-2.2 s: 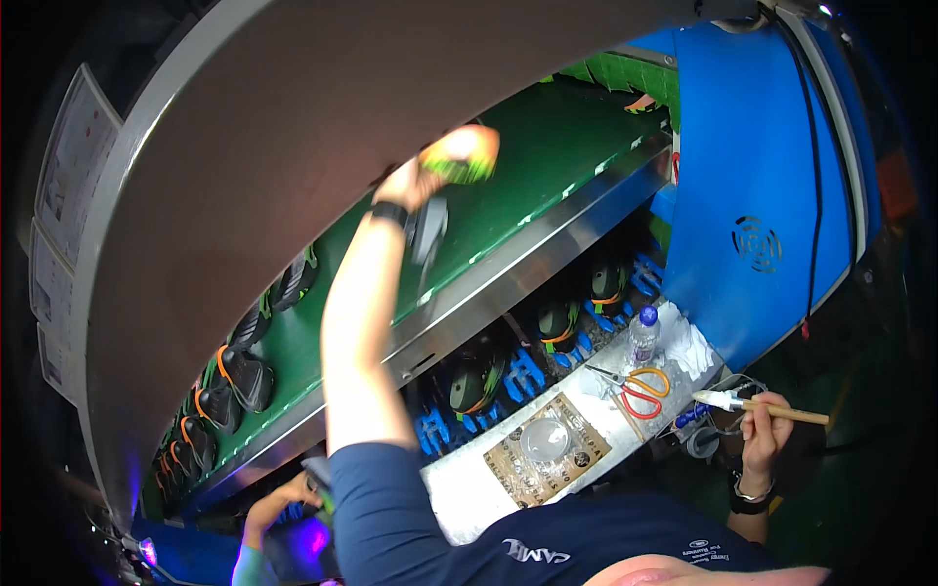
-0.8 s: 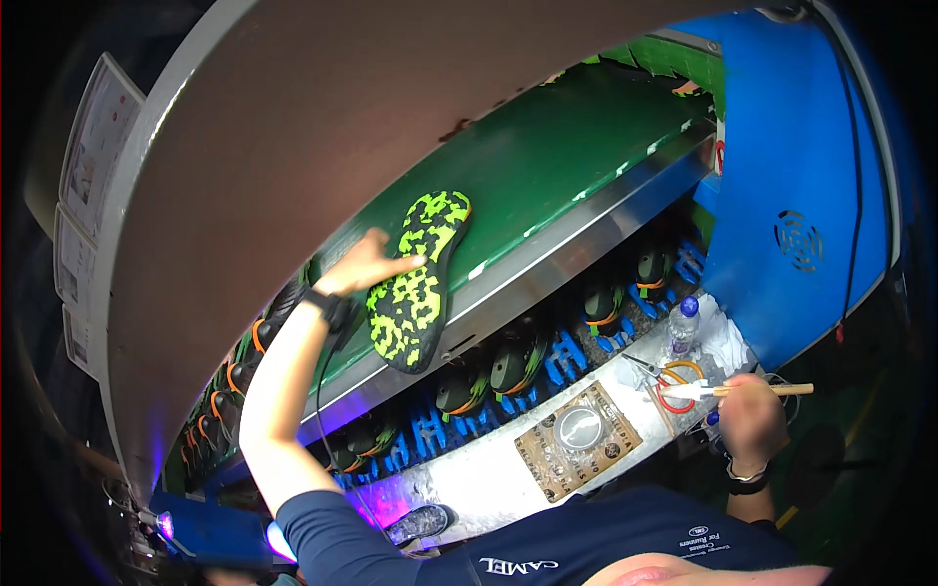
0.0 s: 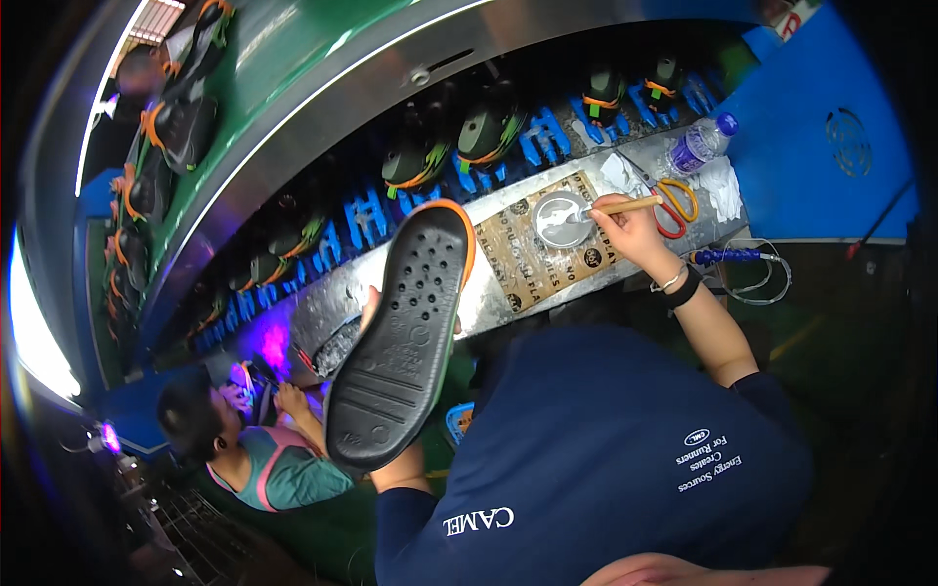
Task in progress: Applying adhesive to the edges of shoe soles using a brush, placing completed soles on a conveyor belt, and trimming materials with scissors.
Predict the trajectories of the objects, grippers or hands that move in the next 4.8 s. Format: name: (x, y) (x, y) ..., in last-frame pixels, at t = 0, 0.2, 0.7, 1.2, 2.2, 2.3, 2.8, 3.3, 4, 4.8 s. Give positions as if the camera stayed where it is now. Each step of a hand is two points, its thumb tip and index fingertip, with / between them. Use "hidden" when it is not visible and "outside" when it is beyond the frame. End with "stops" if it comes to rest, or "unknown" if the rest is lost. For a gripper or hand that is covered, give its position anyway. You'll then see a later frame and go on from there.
wooden-handled glue brush: (619, 207) (596, 217) (627, 205) (615, 182) (637, 217) (632, 241) (614, 261) (624, 355) (792, 276) (795, 260)
black sole with orange and green trim: (403, 337) (418, 349) (427, 318) (453, 345) (463, 348) (464, 342) (466, 323) (475, 320) outside hidden
left hand: (367, 285)/(436, 277) (392, 304)/(451, 307) (406, 259)/(464, 259) (435, 248)/(480, 246) (448, 258)/(472, 245) (447, 255)/(474, 240) (455, 229)/(472, 194) (461, 230)/(470, 186) outside outside
right hand: (594, 216)/(596, 213) (581, 217)/(583, 217) (595, 216)/(594, 213) (576, 192)/(569, 185) (596, 224)/(585, 218) (590, 254)/(580, 248) (568, 274)/(557, 268) (577, 374)/(562, 364) (784, 273)/(784, 260) (797, 253)/(790, 244)

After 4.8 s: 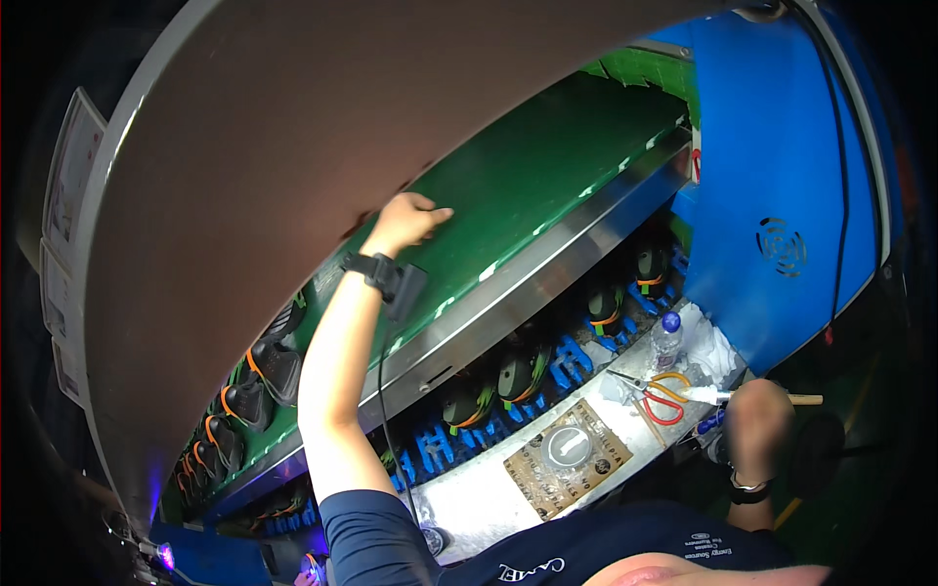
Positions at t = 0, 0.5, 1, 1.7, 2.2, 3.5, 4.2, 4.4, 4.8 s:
wooden-handled glue brush: (755, 398) (781, 394) (784, 404) (783, 385) (799, 378) (683, 454) (682, 416) (699, 421) (672, 448)
black sole with orange and green trim: hidden hidden hidden hidden hidden (277, 376) (242, 423) (243, 407) (241, 447)
left hand: (447, 214)/(432, 214) (381, 190)/(359, 199) (420, 139)/(404, 124) (523, 70)/(516, 59) (552, 89)/(549, 76) (324, 381)/(277, 397) (246, 442)/(201, 459) (253, 414)/(197, 445) (206, 476)/(197, 461)
right hand: (753, 394)/(749, 387) (783, 391)/(780, 386) (786, 407)/(785, 401) (788, 393)/(795, 389) (799, 376)/(799, 372) (694, 453)/(686, 438) (691, 415)/(678, 406) (702, 419)/(692, 408) (672, 451)/(663, 440)

